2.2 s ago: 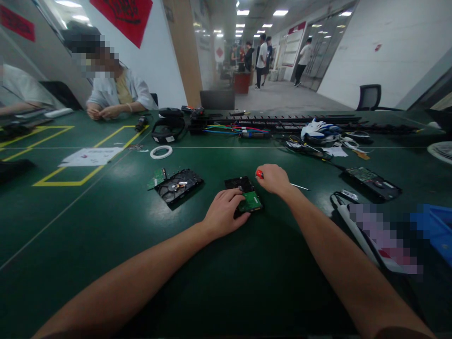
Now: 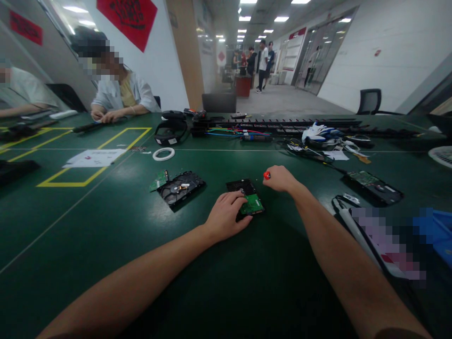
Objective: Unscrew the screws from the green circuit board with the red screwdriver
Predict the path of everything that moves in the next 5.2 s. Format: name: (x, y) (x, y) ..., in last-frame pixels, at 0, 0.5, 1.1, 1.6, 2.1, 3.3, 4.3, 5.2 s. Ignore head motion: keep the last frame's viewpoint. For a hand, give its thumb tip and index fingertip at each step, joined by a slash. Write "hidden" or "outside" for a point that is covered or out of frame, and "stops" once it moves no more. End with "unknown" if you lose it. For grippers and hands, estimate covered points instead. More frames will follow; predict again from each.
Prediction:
red and black screwdriver: (268, 175) (261, 185) (259, 187) stops
right hand: (266, 181)/(268, 181) (258, 191)/(261, 192) stops

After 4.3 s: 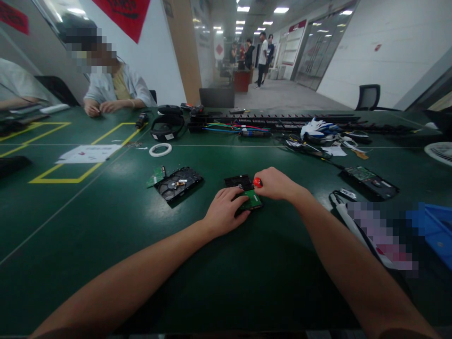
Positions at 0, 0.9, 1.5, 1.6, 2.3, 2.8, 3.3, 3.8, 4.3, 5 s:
red and black screwdriver: (258, 183) (256, 185) (254, 186) (254, 186) (255, 187) (262, 175) (279, 170) (280, 170) (280, 170) (277, 172)
right hand: (257, 187)/(259, 188) (256, 188)/(258, 189) (256, 189)/(256, 188) (256, 190)/(256, 188) (256, 190)/(256, 189) (258, 179)/(260, 181) (296, 135)/(288, 156) (307, 131)/(293, 156) (302, 131)/(291, 157) (304, 131)/(287, 158)

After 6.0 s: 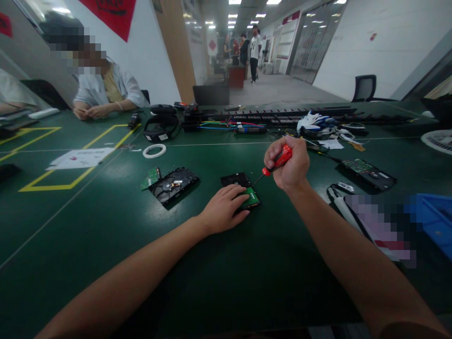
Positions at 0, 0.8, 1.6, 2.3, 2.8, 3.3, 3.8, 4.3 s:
red and black screwdriver: (270, 167) (264, 161) (261, 165) stops
right hand: (296, 126)/(278, 154) (285, 122)/(265, 143) (271, 133)/(260, 142) (275, 131)/(262, 146) (264, 132)/(257, 146) (269, 132)/(261, 143) (266, 137)/(264, 145) (265, 137)/(254, 135)

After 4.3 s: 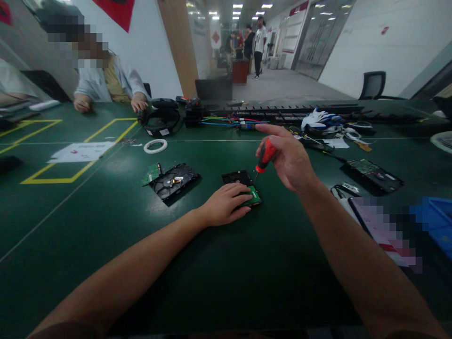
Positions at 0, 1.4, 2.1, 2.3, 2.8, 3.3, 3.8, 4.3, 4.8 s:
right hand: (271, 135)/(259, 133) (270, 136)/(270, 136) (275, 134)/(262, 135) (275, 132)/(269, 143) (275, 130)/(269, 142) (279, 127)/(264, 140) (276, 127)/(266, 140) (284, 121)/(265, 141) (273, 131)/(270, 141)

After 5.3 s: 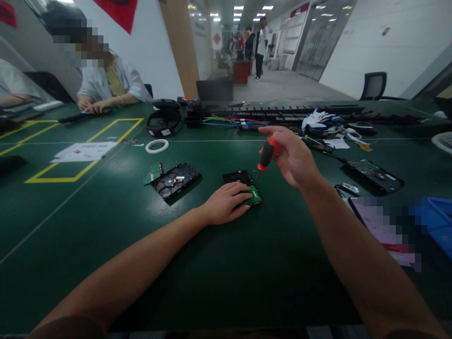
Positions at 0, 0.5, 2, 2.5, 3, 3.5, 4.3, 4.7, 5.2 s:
right hand: (274, 129)/(263, 132) (278, 125)/(265, 137) (287, 121)/(270, 138) (273, 131)/(272, 139) (279, 126)/(272, 137) (275, 131)/(268, 138) (273, 131)/(270, 139) (289, 119)/(265, 139) (275, 128)/(269, 140)

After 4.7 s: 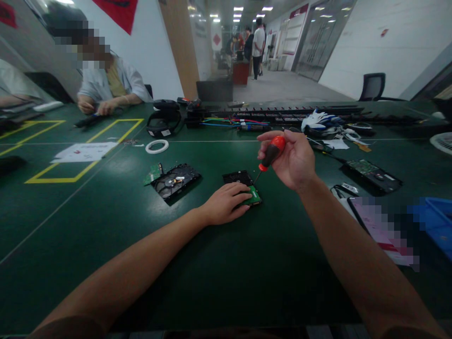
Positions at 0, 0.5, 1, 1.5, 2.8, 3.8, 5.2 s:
right hand: (288, 120)/(265, 140) (274, 129)/(269, 141) (276, 128)/(263, 135) (281, 124)/(269, 141) (281, 124)/(266, 137) (277, 126)/(269, 140) (276, 130)/(275, 138)

